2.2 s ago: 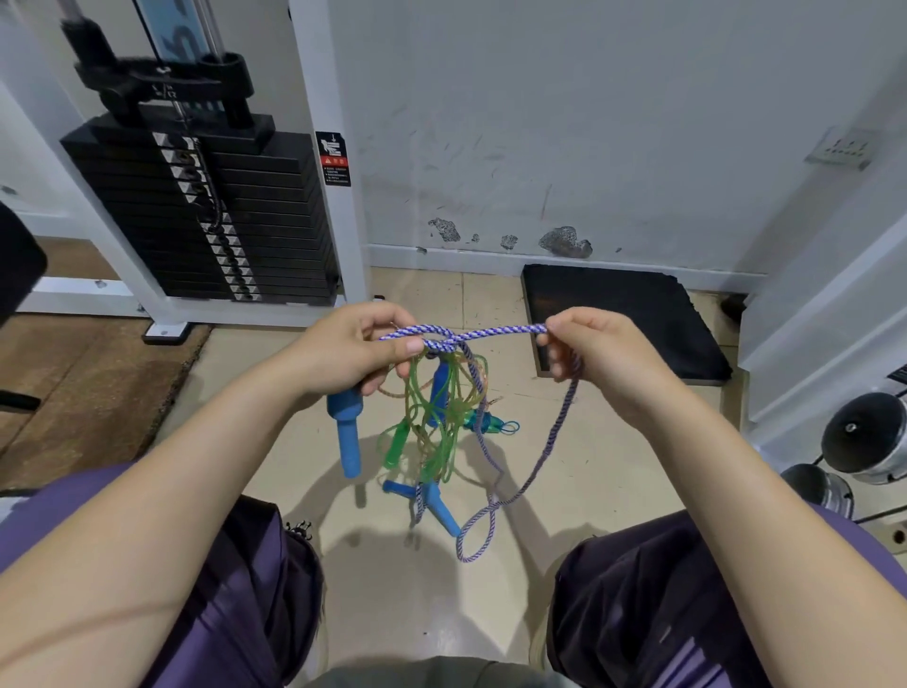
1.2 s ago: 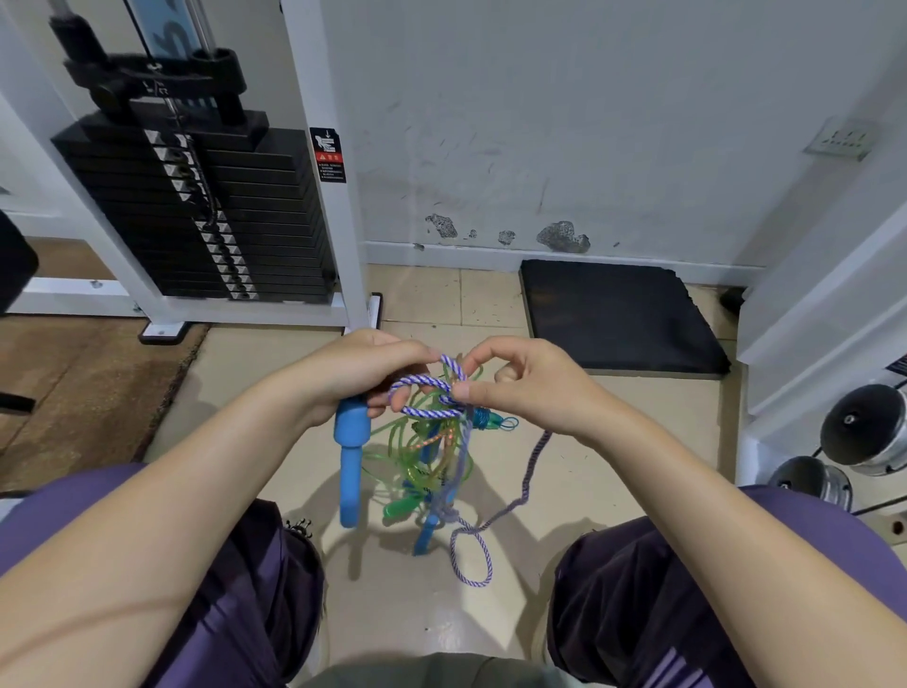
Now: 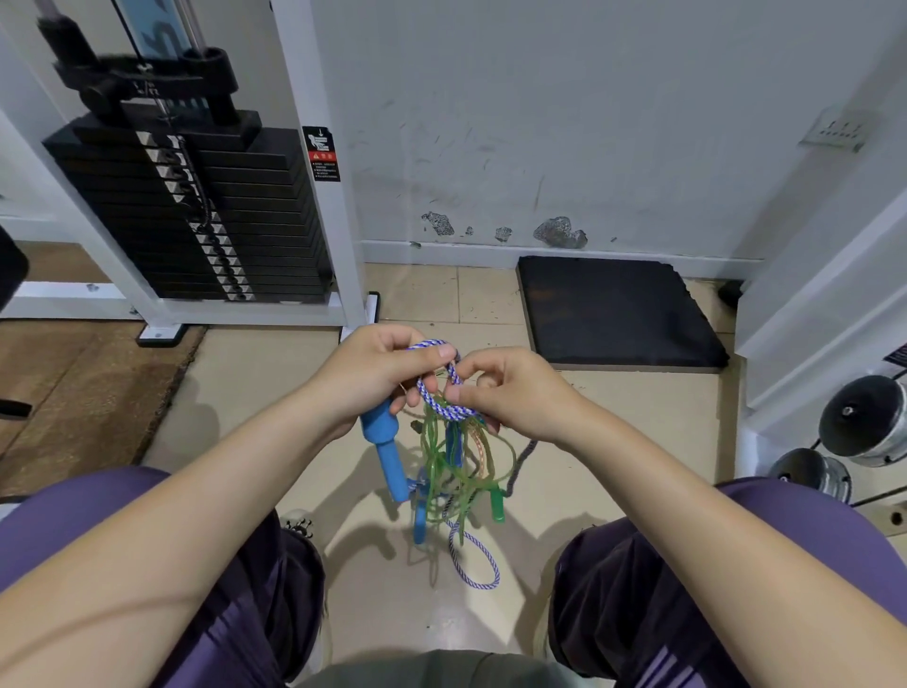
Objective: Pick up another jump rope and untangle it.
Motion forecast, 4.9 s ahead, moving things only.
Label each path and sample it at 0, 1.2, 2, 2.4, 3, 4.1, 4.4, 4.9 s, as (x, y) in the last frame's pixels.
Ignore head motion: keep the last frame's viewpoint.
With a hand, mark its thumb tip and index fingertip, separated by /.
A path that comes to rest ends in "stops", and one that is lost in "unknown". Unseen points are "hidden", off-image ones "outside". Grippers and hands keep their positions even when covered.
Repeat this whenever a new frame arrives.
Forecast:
purple-and-white jump rope with light blue handles: (439, 397) (457, 375) (456, 401) (444, 410) (447, 411) (434, 412) (423, 395) (434, 414)
tangled bunch of green plastic jump ropes: (451, 465) (411, 428) (396, 457) (404, 490) (398, 496) (392, 532) (397, 539) (402, 535)
left hand: (453, 351)/(440, 370) (424, 343)/(410, 360) (421, 360)/(394, 375) (421, 369)/(402, 379) (405, 369)/(379, 380) (458, 405)/(453, 397) (417, 386)/(403, 402) (442, 415)/(430, 411)
right hand: (446, 391)/(454, 392) (527, 337)/(512, 335) (514, 353)/(519, 368) (514, 345)/(501, 362) (508, 335)/(478, 349) (454, 388)/(463, 406) (513, 304)/(501, 336) (460, 380)/(464, 395)

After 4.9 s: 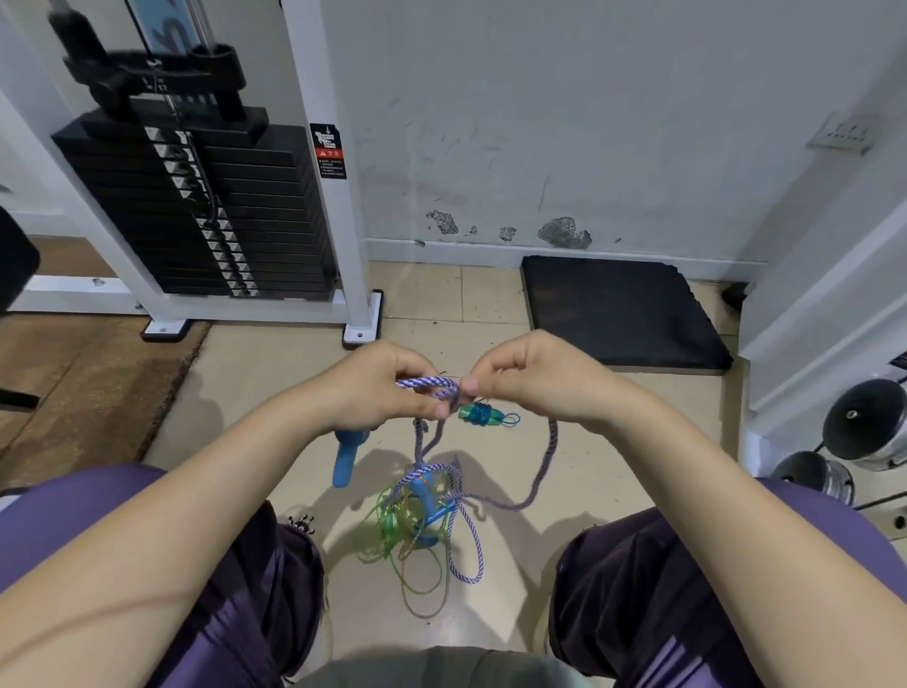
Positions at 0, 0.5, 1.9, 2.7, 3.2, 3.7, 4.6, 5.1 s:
purple-and-white jump rope with light blue handles: (439, 411) (438, 410) (449, 392) (479, 408) (463, 406) (455, 421) (475, 406) (464, 375)
left hand: (447, 412)/(435, 408) (451, 410)/(432, 406) (445, 423)/(437, 408) (481, 416)/(476, 403) (457, 431)/(442, 413) (474, 410)/(466, 400) (478, 428)/(470, 434) (476, 376)/(460, 366)
right hand: (465, 377)/(469, 393) (454, 372)/(464, 390) (471, 373)/(491, 347) (476, 368)/(462, 359) (503, 316)/(510, 347) (456, 382)/(481, 409) (477, 335)/(461, 333) (478, 345)/(476, 366)

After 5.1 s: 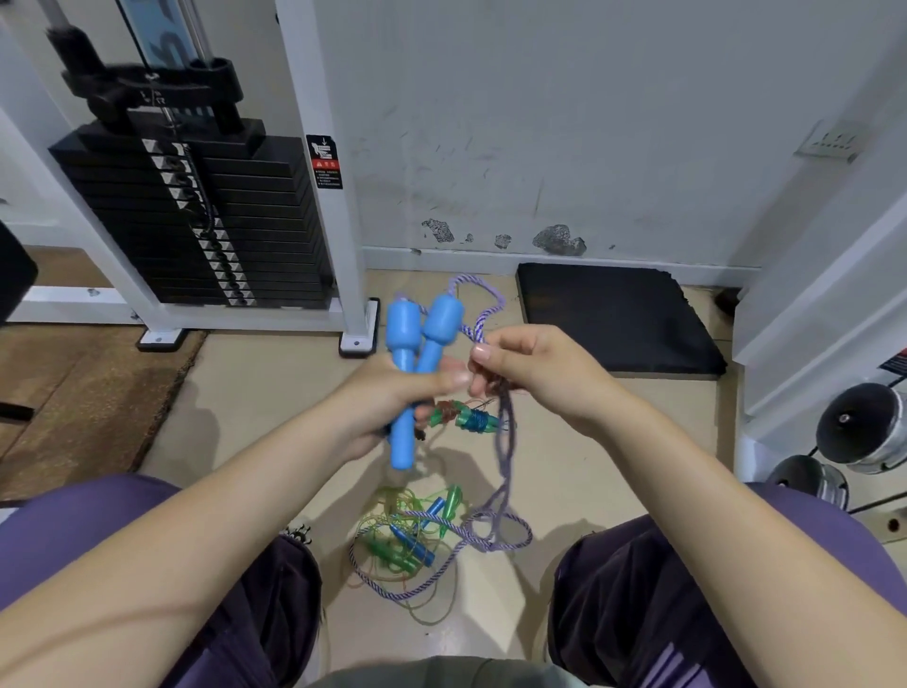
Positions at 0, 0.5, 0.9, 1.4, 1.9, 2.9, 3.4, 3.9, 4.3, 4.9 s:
purple-and-white jump rope with light blue handles: (461, 383) (449, 376) (387, 336) (454, 382) (424, 374) (469, 362) (467, 375) (457, 368) (417, 353) (438, 377)
tangled bunch of green plastic jump ropes: (407, 539) (407, 539) (407, 539) (407, 539) (407, 539) (430, 520) (438, 527) (430, 523) (423, 506) (469, 494)
left hand: (472, 384)/(457, 374) (466, 357)/(461, 358) (346, 285)/(341, 292) (475, 411)/(475, 407) (441, 331)/(445, 345) (481, 374)/(476, 373) (480, 393)/(471, 385) (473, 377)/(466, 375) (411, 317)/(407, 322) (441, 351)/(448, 353)
right hand: (474, 354)/(472, 374) (469, 334)/(491, 328) (464, 405)/(474, 430) (501, 279)/(482, 305) (435, 429)/(421, 412) (487, 289)/(472, 319) (494, 289)/(481, 317) (491, 292)/(486, 314) (444, 394)/(447, 405) (464, 329)/(456, 353)

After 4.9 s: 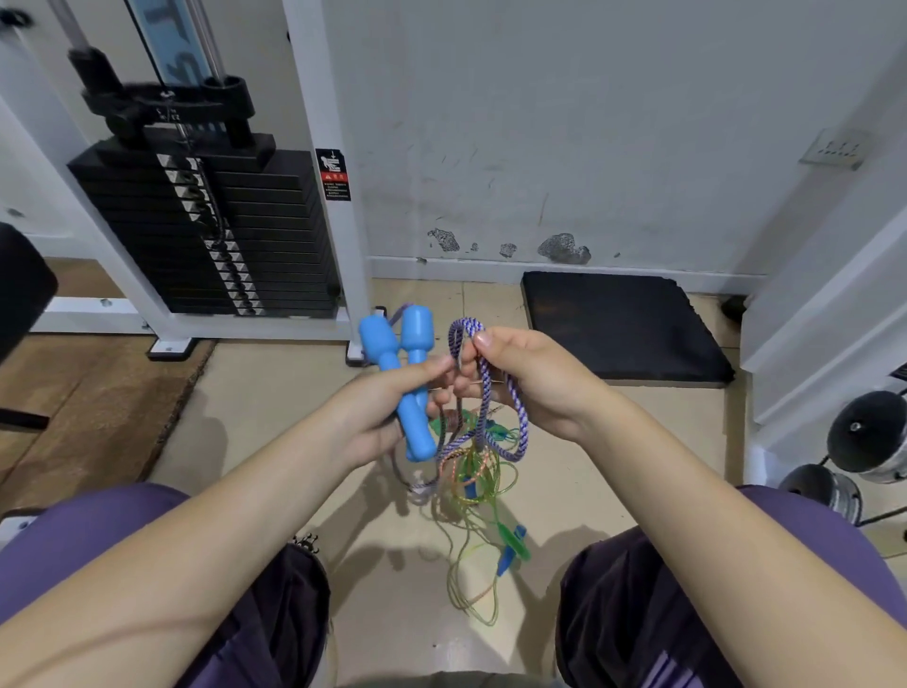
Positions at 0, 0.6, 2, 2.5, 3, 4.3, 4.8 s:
purple-and-white jump rope with light blue handles: (446, 386) (442, 372) (403, 353) (445, 385) (436, 386) (395, 387) (383, 379)
tangled bunch of green plastic jump ropes: (479, 504) (471, 514) (460, 499) (478, 496) (447, 501) (463, 487) (473, 407)
left hand: (450, 360)/(456, 362) (477, 384)/(472, 366) (440, 344)/(430, 348) (479, 396)/(473, 385) (472, 381)/(462, 377) (415, 351)/(398, 357) (403, 342)/(381, 351)
right hand: (472, 339)/(465, 362) (471, 358)/(462, 369) (449, 391)/(455, 404) (467, 354)/(473, 365) (470, 359)/(460, 364) (457, 426)/(493, 433) (515, 343)/(508, 356)

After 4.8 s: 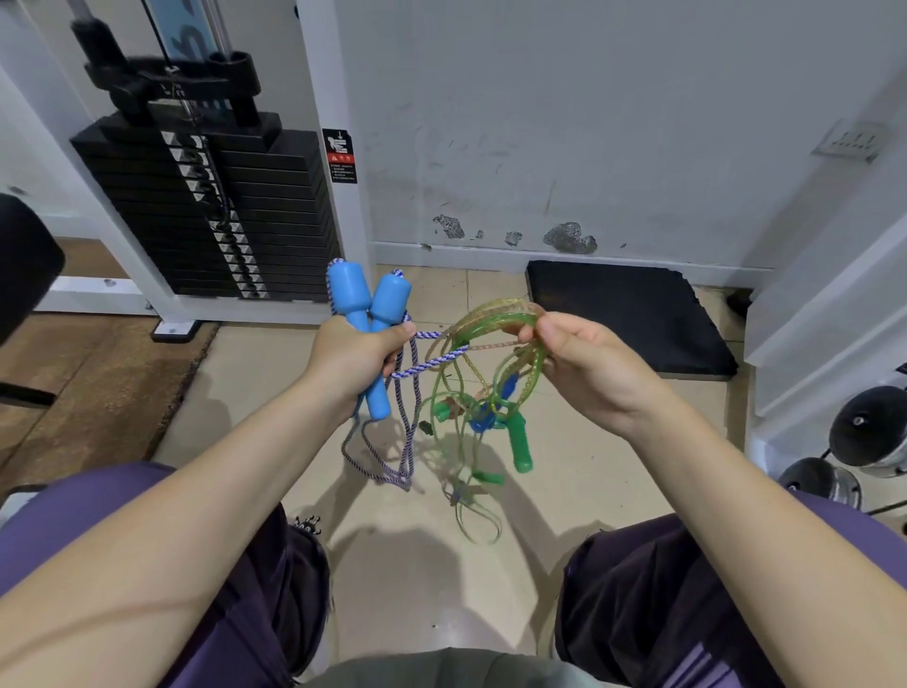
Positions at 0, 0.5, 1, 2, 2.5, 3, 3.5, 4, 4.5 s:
purple-and-white jump rope with light blue handles: (390, 362) (409, 365) (397, 368) (423, 348) (374, 353) (394, 347) (407, 377) (407, 367) (403, 384)
tangled bunch of green plastic jump ropes: (482, 390) (479, 456) (494, 378) (453, 475) (467, 426) (463, 418) (479, 416) (521, 400) (496, 421)
left hand: (410, 325)/(388, 333) (436, 329)/(407, 344) (409, 329)/(392, 337) (446, 331)/(433, 338) (393, 321)/(374, 330) (413, 322)/(392, 338) (406, 339)/(400, 342) (405, 320)/(395, 329) (420, 347)/(415, 348)
right hand: (525, 327)/(517, 340) (482, 421)/(495, 419) (541, 305)/(523, 325) (448, 424)/(467, 388) (498, 357)/(510, 382) (492, 391)/(497, 409) (535, 302)/(516, 327) (532, 351)/(550, 362) (496, 341)/(492, 362)

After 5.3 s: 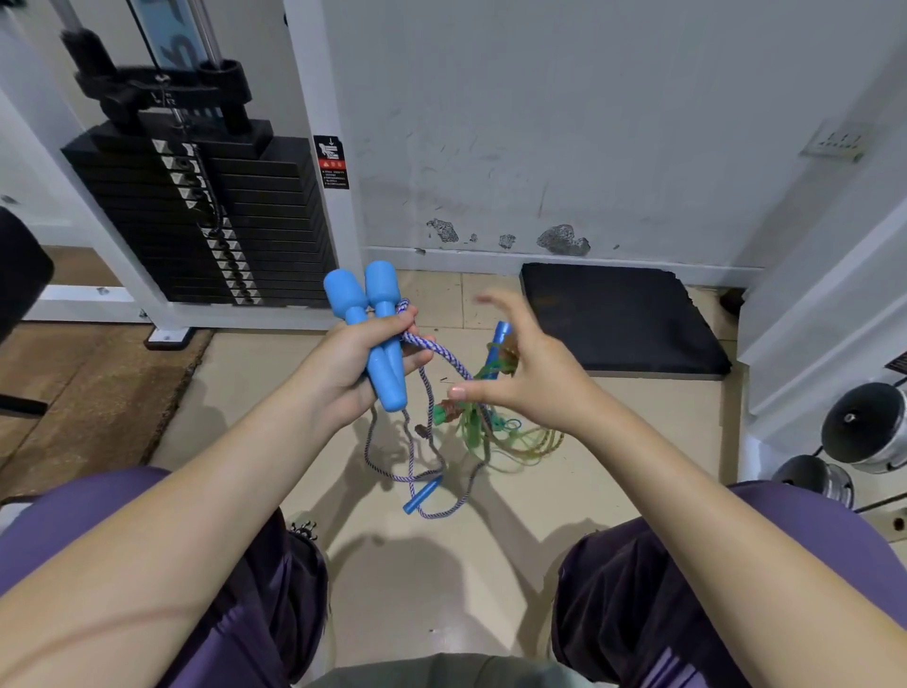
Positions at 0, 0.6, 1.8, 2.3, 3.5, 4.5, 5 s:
purple-and-white jump rope with light blue handles: (404, 362) (417, 373) (446, 202) (468, 148) (491, 226) (460, 245) (474, 323)
tangled bunch of green plastic jump ropes: (503, 414) (448, 487) (423, 549) (404, 551) (393, 563) (394, 522) (417, 472)
left hand: (413, 314)/(418, 310) (425, 381)/(398, 369) (482, 87)/(494, 132) (542, 56)/(501, 126) (550, 132)/(523, 201) (416, 253)/(410, 290) (412, 327)/(412, 346)
right hand: (447, 391)/(474, 311) (445, 298)/(461, 323) (514, 86)/(566, 135) (514, 138)/(530, 126) (518, 162)/(530, 222) (574, 133)/(567, 198) (578, 174)/(575, 232)

